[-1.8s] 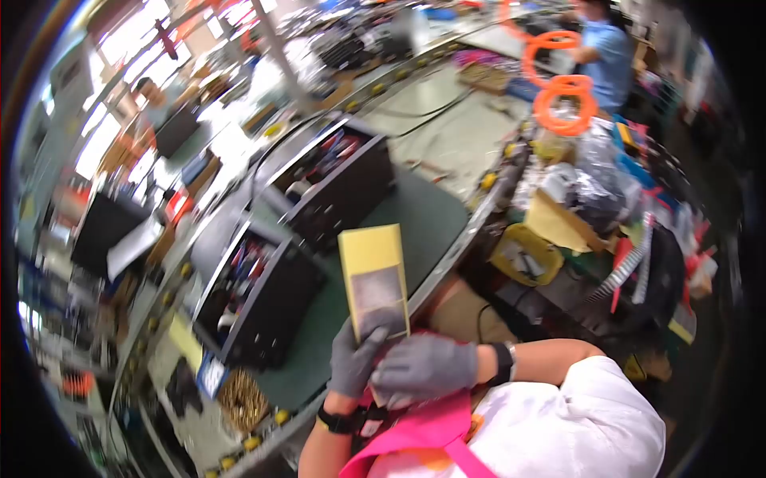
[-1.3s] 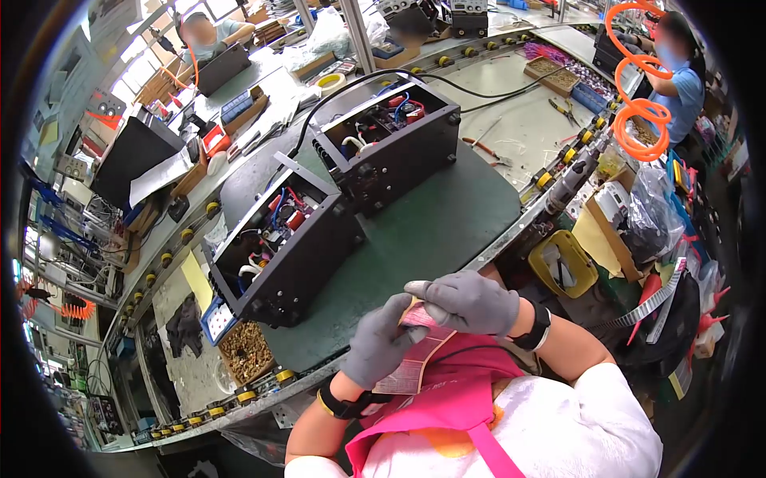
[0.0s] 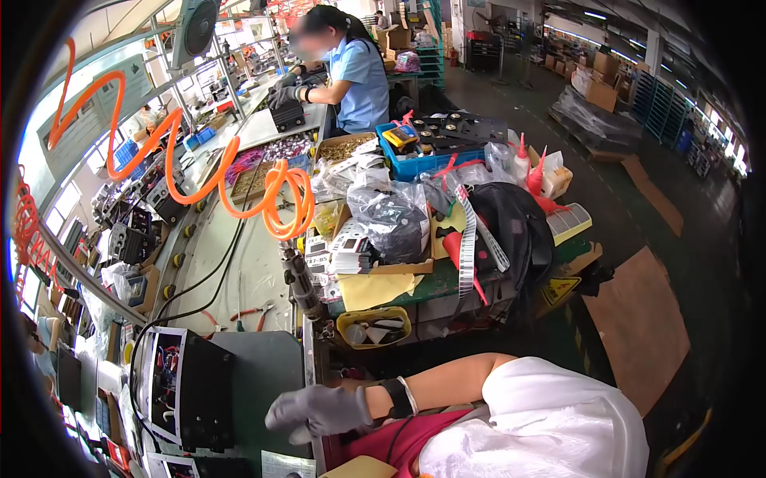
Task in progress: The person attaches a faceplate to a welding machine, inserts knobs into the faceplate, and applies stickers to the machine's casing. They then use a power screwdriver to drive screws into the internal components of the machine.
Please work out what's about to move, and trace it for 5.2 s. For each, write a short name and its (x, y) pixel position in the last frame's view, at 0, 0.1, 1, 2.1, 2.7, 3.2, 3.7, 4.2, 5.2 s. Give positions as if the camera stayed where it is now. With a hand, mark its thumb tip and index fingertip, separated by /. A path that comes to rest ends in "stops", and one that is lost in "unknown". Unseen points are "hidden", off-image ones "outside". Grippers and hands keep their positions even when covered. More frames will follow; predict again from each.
yellow sticker backing sheet: (359, 468) (356, 468) outside outside outside outside outside outside (332, 459)
rectangular silver label: (287, 465) (291, 465) outside outside stops
rectangular silver label: hidden hidden hidden hidden outside outside (240, 452) (213, 450) (211, 377)
left hand: (291, 475)/outside (292, 474)/outside outside outside outside outside outside (244, 454)/(250, 443) (286, 443)/(281, 435)
right hand: (296, 443)/(280, 429) (292, 448)/(282, 438) outside outside outside outside (224, 432)/(226, 437) (247, 450)/(217, 452) (208, 375)/(214, 379)

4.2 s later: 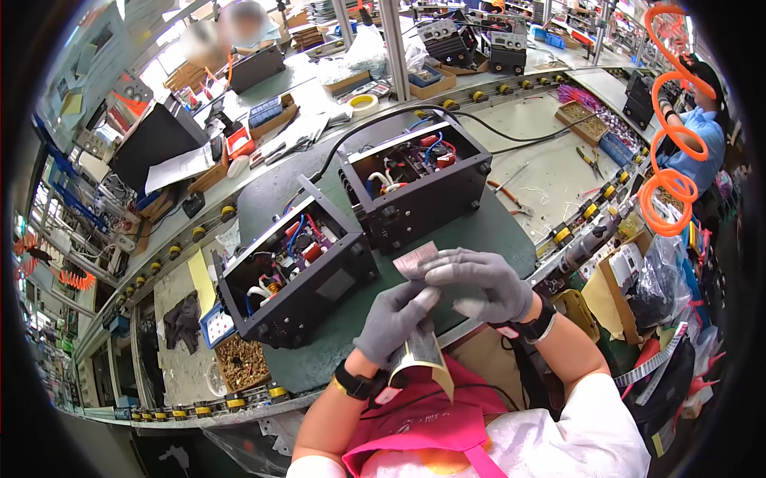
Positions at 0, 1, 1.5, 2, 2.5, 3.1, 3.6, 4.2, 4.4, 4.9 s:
yellow sticker backing sheet: (425, 356) (450, 365) (455, 366) (455, 368) (460, 372) (486, 313) (482, 324) (484, 302) (505, 305) (517, 300)
rectangular silver label: (416, 262) (456, 204) (458, 203) (454, 197) stops
rectangular silver label: hidden hidden hidden hidden (440, 368) (489, 349) (496, 359) (602, 298) (588, 313) (589, 313)
rectangular silver label: hidden hidden hidden hidden hidden (499, 377) (514, 384) (483, 352) (518, 347) (530, 346)
left hand: (433, 294)/(440, 289) (444, 315)/(440, 302) (446, 318)/(442, 302) (444, 318)/(440, 305) (447, 330)/(449, 318) (480, 367)/(477, 343) (492, 368)/(491, 345) (461, 351)/(460, 312) (486, 357)/(486, 318) (502, 357)/(503, 330)
right hand: (460, 303)/(434, 274) (460, 200)/(451, 206) (461, 196)/(452, 204) (460, 210)/(464, 219) (457, 289)/(445, 285) (503, 356)/(502, 333) (509, 356)/(505, 341) (597, 323)/(614, 294) (582, 328)/(595, 302) (513, 355)/(526, 339)

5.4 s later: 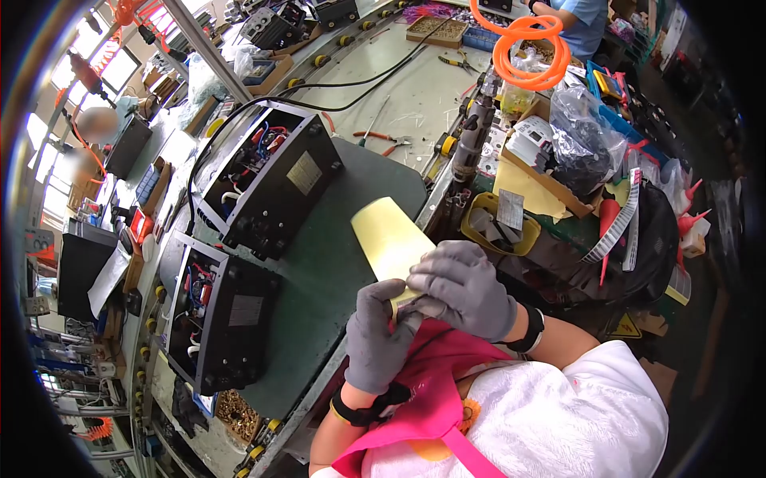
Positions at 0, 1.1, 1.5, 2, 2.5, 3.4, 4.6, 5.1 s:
black open-frame welding machine: (219, 317) (219, 317) (219, 317) (219, 317) (210, 312) (182, 292) (184, 285) (184, 285)
black open-frame welding machine: (269, 179) (269, 179) (269, 179) (269, 179) (269, 179) (290, 307) (269, 336) (269, 336)
yellow sticker backing sheet: (393, 245) (131, 416) (203, 454) (212, 447) stops
rectangular silver label: (244, 311) (244, 311) hidden hidden hidden (212, 299) hidden hidden
rectangular silver label: (409, 304) (549, 219) stops
long strip of small silver stickers: (616, 227) (616, 227) (616, 227) (616, 227) (616, 227) (616, 227) (588, 237) (600, 241)
left hand: (415, 315)/(394, 291) (157, 437)/(139, 435) (200, 467)/(183, 469) (182, 434)/(165, 433) (223, 314)/(197, 307) (184, 301)/(177, 296) (512, 348)/(514, 326) (514, 319)/(511, 280)
right hand: (422, 305)/(416, 283) (547, 229)/(554, 229) (391, 261)/(394, 246) (373, 291)/(369, 273) (376, 288)/(364, 267) (323, 401)/(300, 382) (544, 290)/(546, 284) (521, 303)/(516, 294)

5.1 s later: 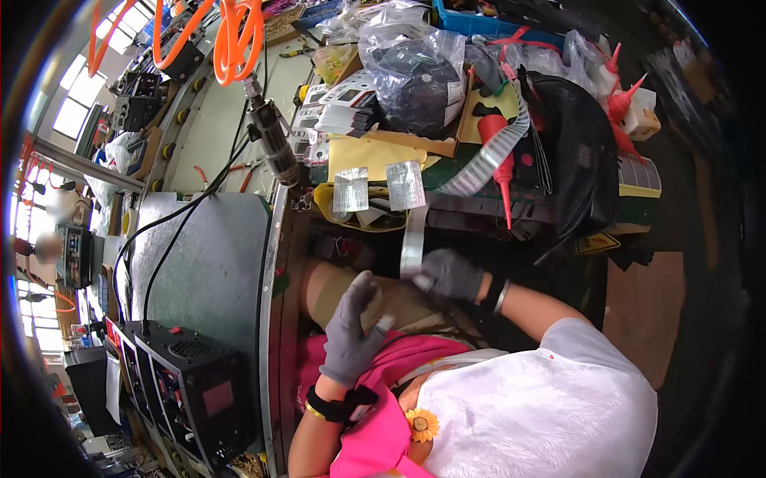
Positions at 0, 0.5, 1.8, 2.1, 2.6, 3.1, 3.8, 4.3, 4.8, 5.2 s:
black open-frame welding machine: (194, 391) (194, 391) (194, 391) (194, 391) (194, 391) (194, 391) (186, 384) (212, 399) stops
long strip of small silver stickers: (461, 185) (383, 244) (416, 234) (420, 229) (427, 226) (433, 223) (456, 189) stops
small silver sticker: hidden hidden hidden hidden hidden hidden (199, 313) (197, 313) (185, 333) (187, 335)
left hand: (391, 314)/(366, 275) (369, 330)/(373, 309) (384, 319)/(366, 297) (386, 319)/(365, 293) (384, 321)/(364, 295) (375, 324)/(356, 298) (170, 410)/(161, 406) (210, 418)/(212, 437) stops
right hand: (417, 282)/(409, 273) (382, 278)/(376, 296) (394, 314)/(385, 300) (386, 313)/(376, 287) (391, 316)/(373, 311) (388, 322)/(369, 320) (213, 308)/(204, 292) (197, 312)/(200, 313) (185, 330)/(190, 331) (186, 332)/(191, 332)

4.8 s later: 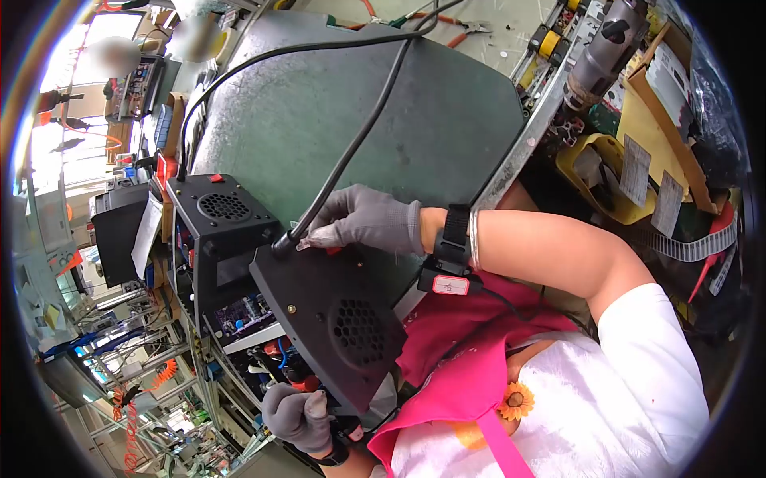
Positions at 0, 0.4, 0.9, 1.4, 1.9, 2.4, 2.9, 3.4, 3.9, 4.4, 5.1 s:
black open-frame welding machine: (219, 239) (219, 239) (219, 239) (219, 239) (213, 232) (219, 232) (221, 233) (223, 236) (230, 236) (221, 237) (214, 262)
black open-frame welding machine: (314, 329) (312, 329) (310, 332) (310, 332) (310, 332) (310, 332) (310, 332) (310, 332) (310, 332) (310, 332) (293, 343)
small silver sticker: hidden hidden hidden hidden (225, 155) (208, 173) (206, 174) (206, 176) (199, 177) (190, 177) hidden
left hand: (328, 389)/(313, 402) (327, 388)/(312, 401) (315, 402)/(297, 402) (172, 274)/(176, 263) (198, 284)/(199, 280) (214, 287)/(206, 290) (213, 286)/(206, 289) (214, 284)/(205, 288) (221, 288)/(208, 292) (212, 297)/(207, 285) (249, 384)/(232, 353)
right hand: (308, 242)/(312, 238) (305, 240)/(310, 236) (304, 243)/(316, 230) (291, 151)/(288, 127) (225, 148)/(226, 139) (211, 165)/(209, 162) (205, 168)/(207, 168) (205, 173)/(211, 163) (221, 175)/(205, 157) (297, 200)/(287, 198) (251, 299)/(263, 264)

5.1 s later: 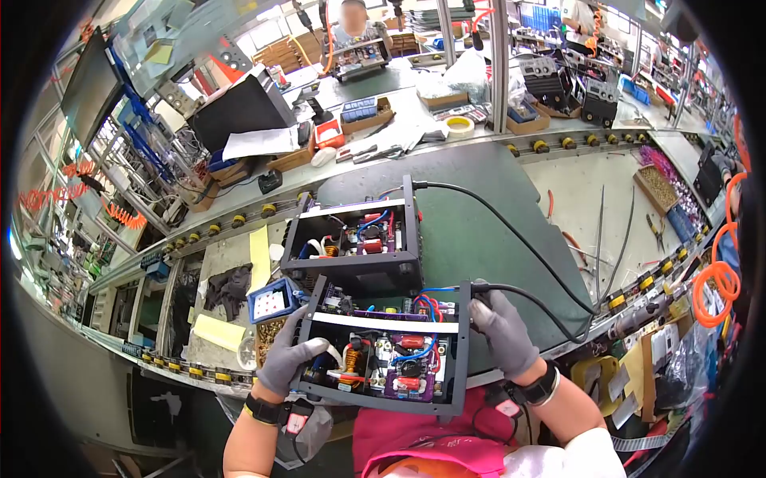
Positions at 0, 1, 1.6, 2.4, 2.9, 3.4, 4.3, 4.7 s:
black open-frame welding machine: (383, 349) (462, 329) (469, 299) (447, 310) (442, 303) (464, 303) (456, 305) (456, 305)
left hand: (323, 344)/(315, 309) (401, 409)/(367, 387) (407, 376)/(377, 348) (405, 375)/(377, 347) (405, 374)/(377, 347) (411, 375)/(389, 345) (277, 380)/(248, 366) (207, 381)/(173, 380)
right hand: (471, 304)/(465, 292) (547, 335)/(566, 300) (546, 310)/(560, 292) (424, 406)/(424, 398) (407, 408)/(406, 391) (400, 404)/(399, 395) (399, 427)/(394, 421) (376, 428)/(374, 424)

